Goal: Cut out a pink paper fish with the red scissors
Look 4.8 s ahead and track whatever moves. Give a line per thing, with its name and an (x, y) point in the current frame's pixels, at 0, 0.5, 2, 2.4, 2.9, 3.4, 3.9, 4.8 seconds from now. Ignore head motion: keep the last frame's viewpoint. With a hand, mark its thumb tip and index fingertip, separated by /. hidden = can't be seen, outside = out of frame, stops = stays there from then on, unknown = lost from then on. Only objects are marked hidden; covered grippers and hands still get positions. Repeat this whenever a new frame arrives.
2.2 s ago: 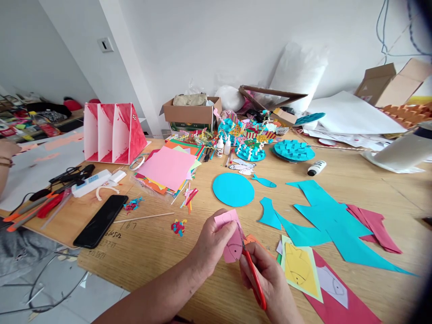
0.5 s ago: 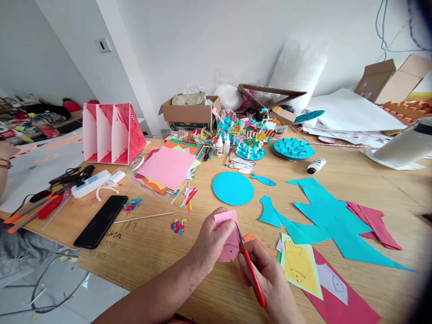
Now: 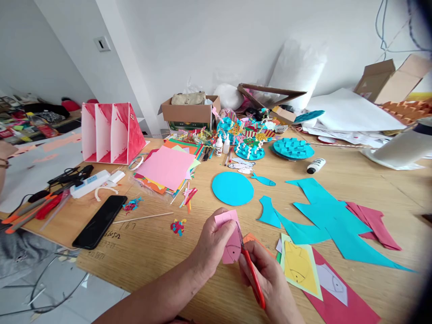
pink paper with fish drawing: (229, 238) (229, 238) (236, 241) (239, 242) (233, 239) (228, 234) (228, 236) (224, 233)
left hand: (235, 222)/(231, 230) (235, 222)/(230, 230) (237, 223)/(237, 231) (240, 223)/(240, 230) (239, 221)/(240, 228) (239, 219)/(236, 225) (239, 223)/(238, 226) (238, 225)/(242, 227)

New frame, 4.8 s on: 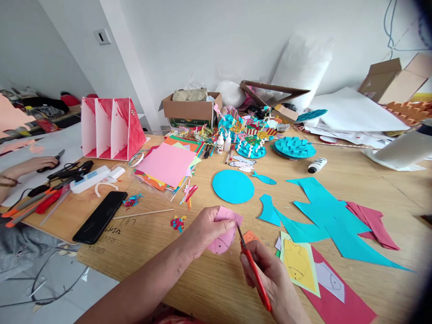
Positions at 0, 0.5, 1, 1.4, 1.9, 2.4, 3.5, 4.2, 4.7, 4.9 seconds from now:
pink paper with fish drawing: (225, 230) (223, 227) (224, 224) (223, 222) (225, 221) (227, 223) (224, 223) (223, 223) (224, 222) (225, 227)
left hand: (239, 222)/(242, 224) (237, 226)/(237, 221) (235, 224)/(238, 227) (236, 223)/(239, 226) (237, 222)/(241, 226) (239, 224)/(243, 227) (236, 226)/(236, 232) (236, 224)/(235, 229) (236, 219)/(232, 220) (237, 219)/(231, 220)
right hand: (236, 252)/(246, 266) (235, 254)/(248, 268) (235, 255)/(248, 268) (237, 254)/(247, 269) (237, 254)/(247, 265) (239, 253)/(249, 267) (238, 259)/(250, 272) (238, 261)/(253, 275) (234, 255)/(246, 269) (239, 249)/(244, 267)

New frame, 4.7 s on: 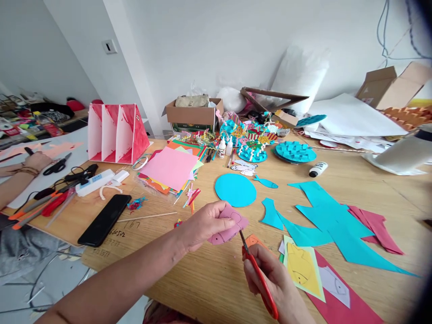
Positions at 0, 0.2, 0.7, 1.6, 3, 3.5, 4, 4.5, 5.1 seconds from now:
pink paper with fish drawing: (228, 225) (229, 229) (235, 237) (246, 245) (250, 247) (250, 248) (246, 249) (246, 251) (244, 253)
red scissors: (257, 270) (257, 269) (258, 270) (261, 282) (262, 283) (263, 284) (262, 281) stops
left hand: (241, 221)/(236, 223) (241, 221)/(235, 222) (244, 225)/(240, 224) (247, 228)/(244, 230) (252, 224)/(246, 232) (251, 226)/(245, 234) (249, 228)/(248, 234) (247, 230)/(246, 237) (246, 229)/(244, 236)
right hand: (238, 258)/(250, 272) (244, 252)/(248, 270) (245, 253)/(248, 269) (245, 256)/(247, 275) (243, 259)/(243, 269) (242, 262)/(243, 267) (245, 259)/(238, 262) (245, 260)/(241, 263) (241, 258)/(245, 270)

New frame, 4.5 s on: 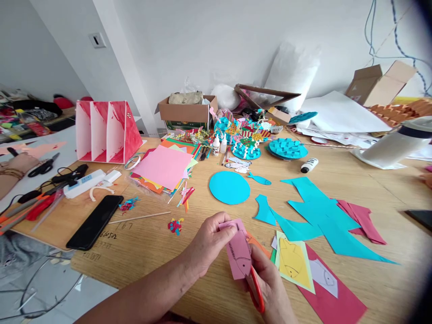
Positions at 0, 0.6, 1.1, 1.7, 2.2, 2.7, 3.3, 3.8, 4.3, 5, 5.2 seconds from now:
right hand: (237, 257)/(233, 260) (233, 255)/(237, 267) (235, 257)/(241, 268) (236, 256)/(242, 271) (236, 254)/(238, 267) (236, 255)/(238, 266) (238, 256)/(242, 271) (238, 255)/(241, 269) (239, 256)/(240, 267) (239, 257)/(238, 265) (238, 257)/(238, 262)

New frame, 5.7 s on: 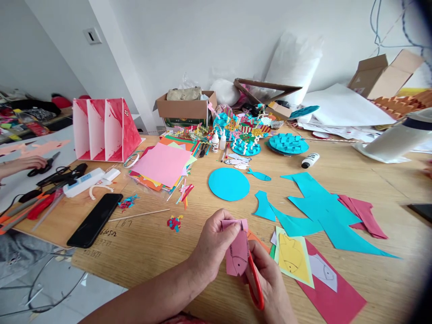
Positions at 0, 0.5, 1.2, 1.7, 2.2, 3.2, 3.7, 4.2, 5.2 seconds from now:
pink paper with fish drawing: (236, 248) (234, 248) (227, 245) (221, 242) (217, 240) (214, 237) (217, 238) (218, 241) (224, 221)
red scissors: (252, 268) (252, 269) (251, 267) (250, 266) (250, 267) (251, 267) (253, 267) (252, 268) (257, 259)
left hand: (242, 224)/(234, 231) (241, 223)/(234, 230) (238, 224)/(233, 229) (236, 225)/(230, 228) (235, 226)/(232, 230) (236, 228)/(229, 231) (236, 229)/(234, 232) (238, 232)/(234, 235) (216, 225)/(229, 218)
right hand: (236, 256)/(238, 261) (240, 255)/(242, 266) (233, 251)/(242, 269) (236, 253)/(245, 270) (236, 257)/(244, 272) (238, 257)/(247, 272) (238, 256)/(247, 271) (239, 257)/(247, 274) (243, 243)/(248, 262)

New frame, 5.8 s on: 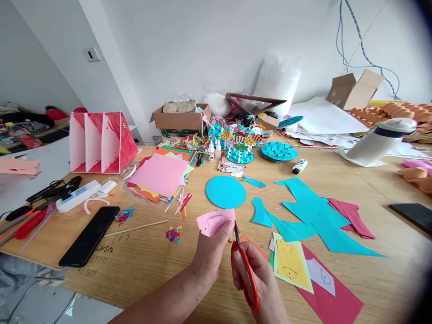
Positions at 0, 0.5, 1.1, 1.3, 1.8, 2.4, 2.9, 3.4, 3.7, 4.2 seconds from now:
left hand: (232, 220)/(227, 232) (233, 216)/(231, 231) (236, 218)/(235, 237) (236, 219)/(235, 236) (237, 219)/(235, 236) (237, 219)/(235, 234) (235, 220)/(233, 229) stops

